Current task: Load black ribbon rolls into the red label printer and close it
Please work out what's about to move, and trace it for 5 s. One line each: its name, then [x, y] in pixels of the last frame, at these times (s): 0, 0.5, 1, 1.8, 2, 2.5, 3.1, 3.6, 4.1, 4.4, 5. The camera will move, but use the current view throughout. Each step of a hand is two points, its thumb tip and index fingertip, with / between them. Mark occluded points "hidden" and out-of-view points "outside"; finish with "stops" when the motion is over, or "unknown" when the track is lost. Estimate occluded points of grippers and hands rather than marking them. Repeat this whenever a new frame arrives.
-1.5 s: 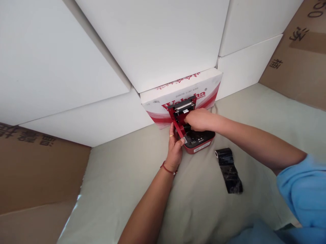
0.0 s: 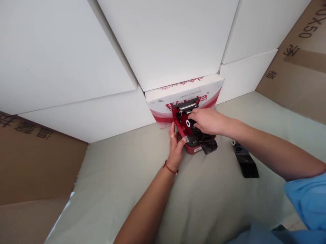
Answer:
black ribbon roll: [246, 160] [246, 160] [246, 160] [246, 160] [246, 160] [246, 160] [246, 160] [246, 160] [246, 160] [246, 160] [248, 144]
black ribbon roll: [199, 131] [194, 131] [195, 131] hidden hidden hidden [193, 133] [192, 132] [217, 127] [229, 159] [229, 166]
left hand: [184, 138]/[174, 122] [196, 148]/[200, 142] [199, 147]/[208, 139] [192, 145]/[190, 131] [183, 139]/[189, 131] [187, 140]/[178, 124] [184, 138]/[171, 120] [185, 138]/[176, 122] stops
right hand: [196, 124]/[189, 122] [189, 126]/[187, 127] [196, 100]/[193, 97] [206, 128]/[197, 126] [206, 128]/[197, 126] [210, 129]/[198, 130] [210, 143]/[203, 144] [193, 126]/[188, 127] [222, 123]/[213, 120] [232, 144]/[224, 142] [250, 141]/[237, 139]

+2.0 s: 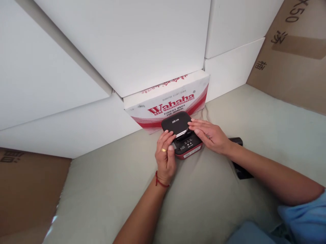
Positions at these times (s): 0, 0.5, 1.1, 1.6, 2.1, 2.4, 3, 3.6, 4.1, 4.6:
black ribbon roll: [240, 159] [240, 159] [240, 159] [240, 159] [240, 159] [240, 159] [238, 146] [183, 137] [180, 139] [182, 136]
black ribbon roll: hidden hidden [181, 138] [182, 136] [204, 130] [223, 162] [221, 171] stops
left hand: [170, 147]/[176, 137] [174, 147]/[164, 130] [172, 144]/[158, 126] [174, 144]/[164, 127] [174, 144]/[164, 126] [174, 143]/[164, 127] [174, 143]/[164, 126] [174, 144]/[164, 127] [174, 144]/[164, 127] [190, 156]/[193, 147]
right hand: [194, 131]/[185, 130] [196, 134]/[185, 135] [198, 150]/[191, 150] [182, 129]/[178, 130] [209, 126]/[200, 123] [223, 145]/[217, 142] [240, 144]/[228, 141] [180, 128]/[177, 130] [193, 149]/[182, 141] [196, 145]/[187, 134]

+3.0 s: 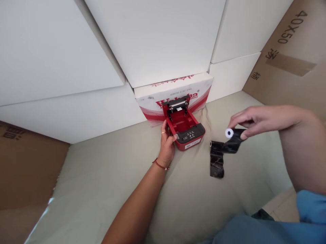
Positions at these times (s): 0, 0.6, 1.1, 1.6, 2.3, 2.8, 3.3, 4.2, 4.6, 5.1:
black ribbon roll: [234, 139] [185, 131] [183, 131] [186, 129] [189, 132] [189, 133] [189, 134] [185, 130] [185, 129] [208, 124]
left hand: [176, 135]/[168, 119] [177, 135]/[168, 120] [177, 135]/[168, 120] [190, 147]/[195, 138] [188, 145]/[195, 140] [181, 142]/[179, 132] [176, 136]/[167, 121] stops
right hand: [235, 136]/[225, 135] [182, 122]/[179, 125] [194, 140]/[184, 133] [198, 136]/[190, 127] [196, 106]/[184, 116] [195, 121]/[187, 124] [201, 139]/[194, 140] [188, 119]/[183, 122] [185, 123]/[179, 123] [211, 117]/[206, 114]

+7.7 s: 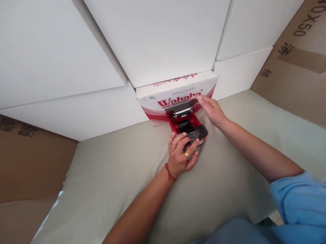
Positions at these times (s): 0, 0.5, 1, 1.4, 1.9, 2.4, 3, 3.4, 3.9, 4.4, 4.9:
black ribbon roll: [247, 141] [247, 141] [247, 141] [247, 141] [247, 141] [247, 141] [247, 141] [247, 141] [245, 145] [254, 148] [188, 128]
black ribbon roll: [190, 131] [192, 133] [191, 134] [190, 135] [189, 136] [189, 136] [188, 130] [198, 127] [225, 172] stops
left hand: [194, 150]/[199, 141] [193, 148]/[197, 139] [171, 136]/[178, 126] [172, 134]/[178, 129] [173, 133]/[163, 117] [178, 134]/[164, 116] [177, 135]/[169, 119] [177, 134]/[169, 119] [177, 134]/[169, 119] [177, 134]/[169, 118] [179, 140]/[175, 129]
right hand: [196, 96]/[188, 100] [201, 123]/[193, 124] [201, 118]/[193, 123] [202, 121]/[191, 123] [206, 140]/[195, 140] [201, 138]/[195, 141] [188, 124]/[182, 123] [203, 129]/[199, 124] [232, 138]/[224, 137] [232, 136]/[224, 128] [187, 123]/[181, 122]

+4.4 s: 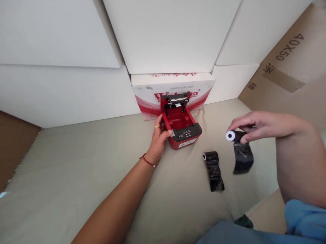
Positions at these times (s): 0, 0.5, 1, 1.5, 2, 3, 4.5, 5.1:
black ribbon roll: [241, 148] [182, 126] [181, 126] [183, 126] [182, 127] [181, 126] hidden [183, 134]
left hand: [171, 130]/[163, 114] [173, 136]/[171, 124] [184, 142]/[190, 133] [182, 143]/[189, 138] [183, 142]/[189, 137] [183, 142]/[188, 137] [170, 132]/[169, 120] [169, 133]/[158, 113]
right hand: [223, 137]/[216, 130] [181, 121]/[175, 120] [184, 104]/[180, 106] [192, 98]/[186, 100] [183, 123]/[177, 128] [189, 89]/[185, 92] [197, 121]/[187, 123] [198, 139]/[187, 137]

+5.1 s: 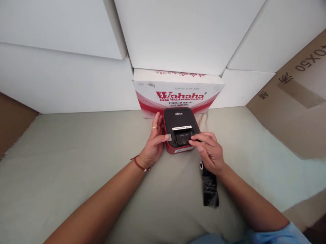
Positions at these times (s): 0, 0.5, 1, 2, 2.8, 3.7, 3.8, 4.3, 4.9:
black ribbon roll: [182, 139] [181, 132] [183, 130] [208, 171] stops
black ribbon roll: [209, 184] [209, 184] [209, 184] [209, 184] [181, 127] [171, 137] [172, 137] [181, 133] [183, 135]
left hand: [168, 135]/[160, 112] [171, 135]/[165, 114] [172, 135]/[166, 114] [171, 135]/[166, 114] [173, 135]/[167, 113] [173, 134]/[167, 113] [172, 133]/[166, 115] [184, 150]/[193, 143] [184, 149]/[195, 144]
right hand: [198, 147]/[186, 143] [192, 122]/[186, 125] [184, 126]/[179, 124] [208, 167]/[203, 164] [184, 121]/[181, 119] [184, 137]/[177, 135] [190, 149]/[180, 145] [201, 125]/[192, 123] [202, 104]/[190, 106]

